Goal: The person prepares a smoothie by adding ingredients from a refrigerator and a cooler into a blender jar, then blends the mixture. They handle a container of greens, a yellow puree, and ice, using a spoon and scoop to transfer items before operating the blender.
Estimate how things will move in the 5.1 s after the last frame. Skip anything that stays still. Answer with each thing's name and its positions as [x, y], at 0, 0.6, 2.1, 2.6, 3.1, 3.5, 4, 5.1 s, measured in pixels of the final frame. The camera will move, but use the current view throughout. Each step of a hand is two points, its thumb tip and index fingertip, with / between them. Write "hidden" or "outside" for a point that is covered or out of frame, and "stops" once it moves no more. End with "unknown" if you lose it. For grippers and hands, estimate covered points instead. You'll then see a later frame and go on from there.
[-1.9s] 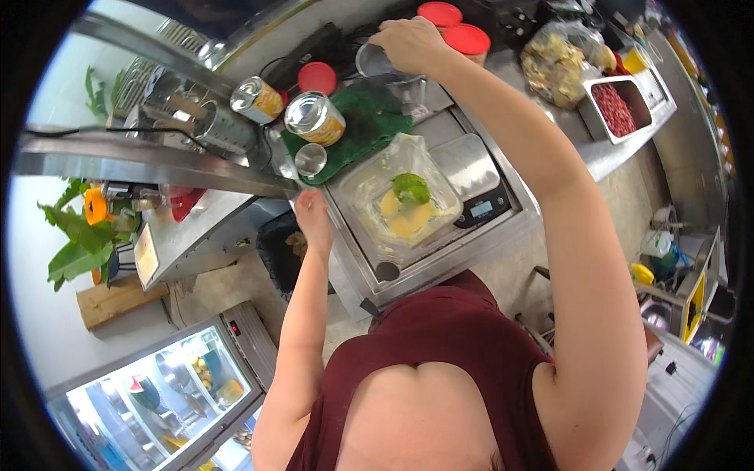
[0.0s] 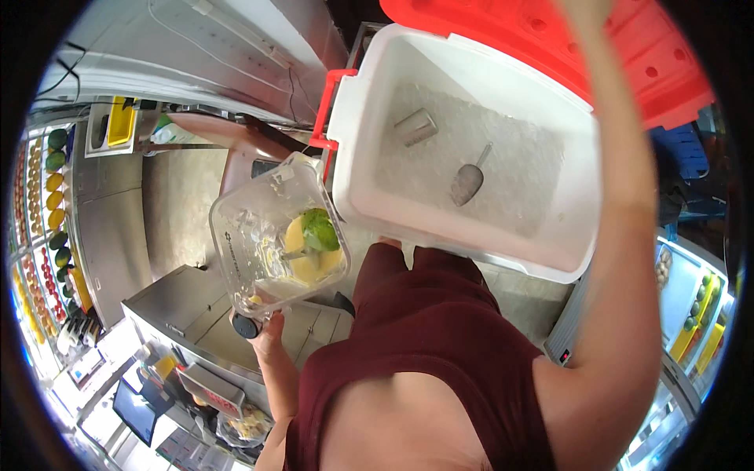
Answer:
clear blender jar: [283, 239] [258, 274] [427, 142] [327, 197] [370, 169] [444, 111] [411, 125] [325, 283]
steel cup: [415, 127] [452, 109] [518, 56] [456, 142] [477, 87] [534, 47] [483, 118] [413, 135]
left hand: [268, 320]/[241, 295] [221, 319]/[226, 298] [407, 201]/[388, 197] [317, 276]/[283, 244] [349, 247]/[331, 236] [425, 196]/[411, 187] [395, 218]/[381, 209] [342, 366]/[332, 359]
right hand: [488, 4]/outside [439, 128]/[456, 101] [517, 132]/[565, 67] [451, 168]/[451, 131] [486, 119]/[490, 65] [538, 130]/[581, 54] [486, 138]/[492, 92] [368, 177]/[361, 168]

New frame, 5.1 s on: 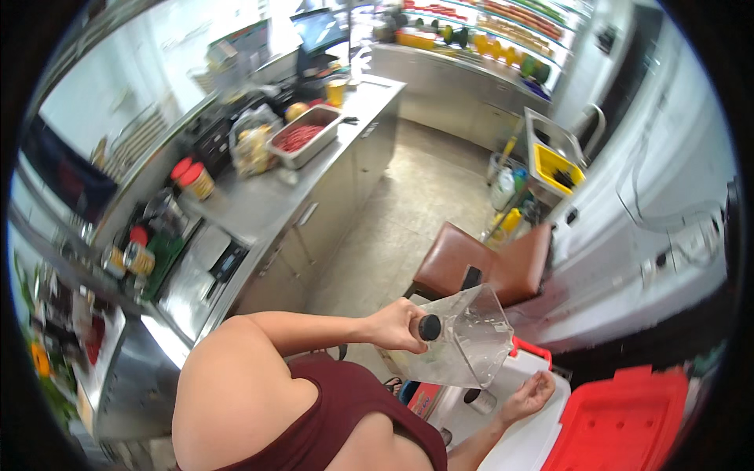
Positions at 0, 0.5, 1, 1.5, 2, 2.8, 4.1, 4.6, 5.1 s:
clear blender jar: [457, 338] [335, 263] [428, 272] [403, 203] [238, 109] [186, 91] hidden hidden hidden
red cooler lid: [619, 424] [619, 424] [605, 465] [599, 456] hidden hidden [494, 452] stops
black blender tamper: hidden hidden hidden hidden hidden hidden hidden [544, 117] [543, 144]
left hand: [419, 346]/[423, 338] [292, 280]/[291, 273] [375, 269]/[384, 255] [359, 206]/[363, 206] [249, 120]/[247, 113] [206, 91]/[198, 91] [261, 61]/[251, 59] [487, 112]/[490, 108] [534, 145]/[538, 142]
right hand: [528, 378]/[535, 374] [525, 285]/[527, 281] unknown

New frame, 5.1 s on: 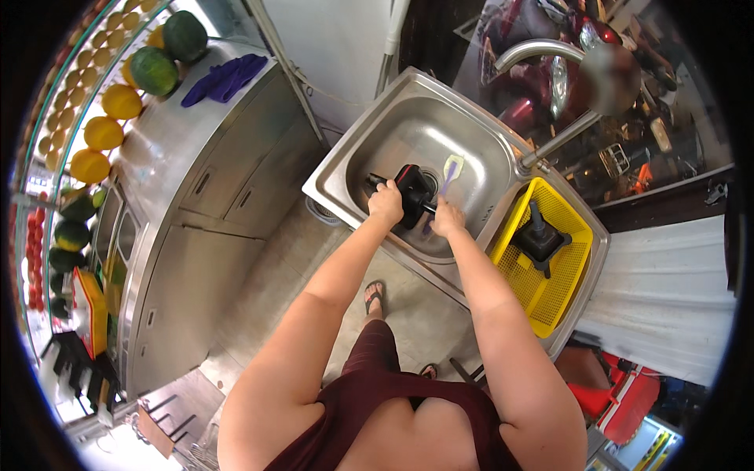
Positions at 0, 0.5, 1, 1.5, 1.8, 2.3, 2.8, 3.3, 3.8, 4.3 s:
black blender lid with red rim: [410, 195] [528, 282] outside hidden hidden hidden hidden outside stops
black blender tamper: [424, 206] [524, 252] outside hidden hidden hidden hidden hidden hidden hidden
left hand: [399, 208]/[388, 186] [513, 311]/[539, 295] outside unknown
right hand: [434, 218]/[439, 199] [499, 291]/[510, 285] outside unknown

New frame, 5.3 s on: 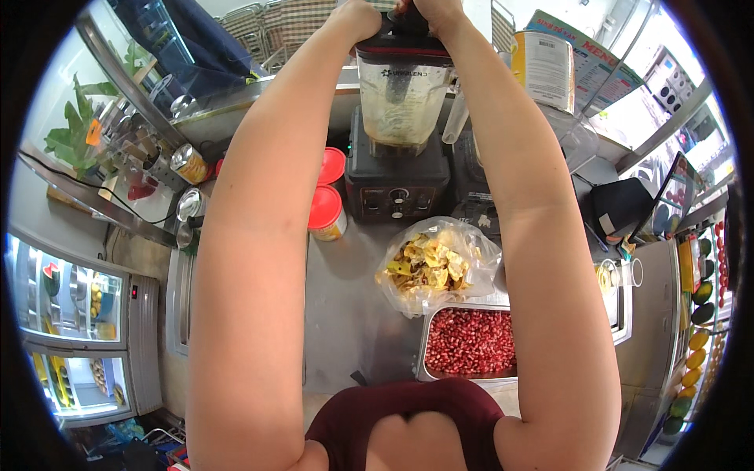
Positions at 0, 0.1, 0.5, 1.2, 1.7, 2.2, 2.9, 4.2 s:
left hand: [344, 25]/[346, 24] [345, 27]/[349, 24] [340, 29]/[344, 25] [363, 27]/[359, 29] [339, 37]/[348, 33] [337, 33]/[347, 24] [359, 24]/[363, 18] [350, 27]/[355, 24]

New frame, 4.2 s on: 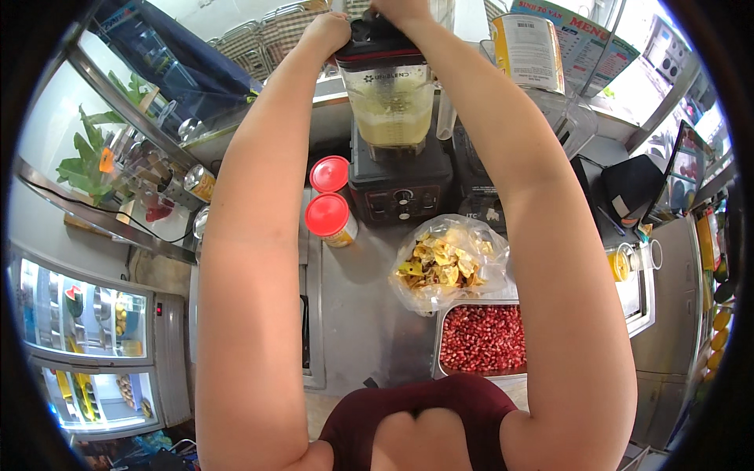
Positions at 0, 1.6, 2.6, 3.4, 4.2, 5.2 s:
black blender lid with red rim: [382, 46] [405, 46] [395, 44] [399, 40] [392, 45] [377, 46]
black blender tamper: [379, 22] [401, 19] [375, 17] [400, 10] [386, 21] hidden
left hand: [333, 36]/[338, 32] [353, 35]/[359, 37] [355, 33]/[354, 31] [354, 29]/[353, 30] [349, 21]/[349, 22] [338, 21]/[346, 21]
right hand: outside outside outside/[361, 0] outside outside outside

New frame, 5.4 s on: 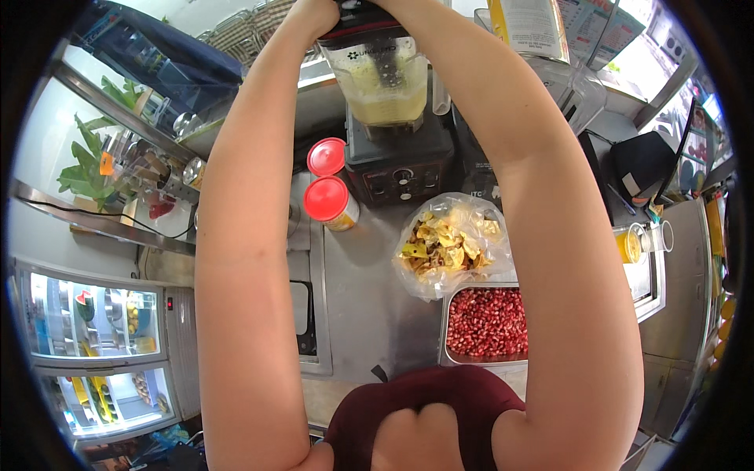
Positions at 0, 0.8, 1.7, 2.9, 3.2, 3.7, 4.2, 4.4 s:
black blender lid with red rim: [364, 24] [375, 24] [380, 24] [352, 36] [360, 33] [377, 23] [361, 29] [382, 21]
black blender tamper: hidden hidden [368, 5] hidden hidden outside stops
left hand: [319, 1]/outside [326, 18]/[325, 18] [379, 7]/outside [374, 22]/[365, 9] [380, 21]/[371, 3] [395, 18]/[360, 2] [379, 23]/[368, 7] [403, 19]/[367, 6]

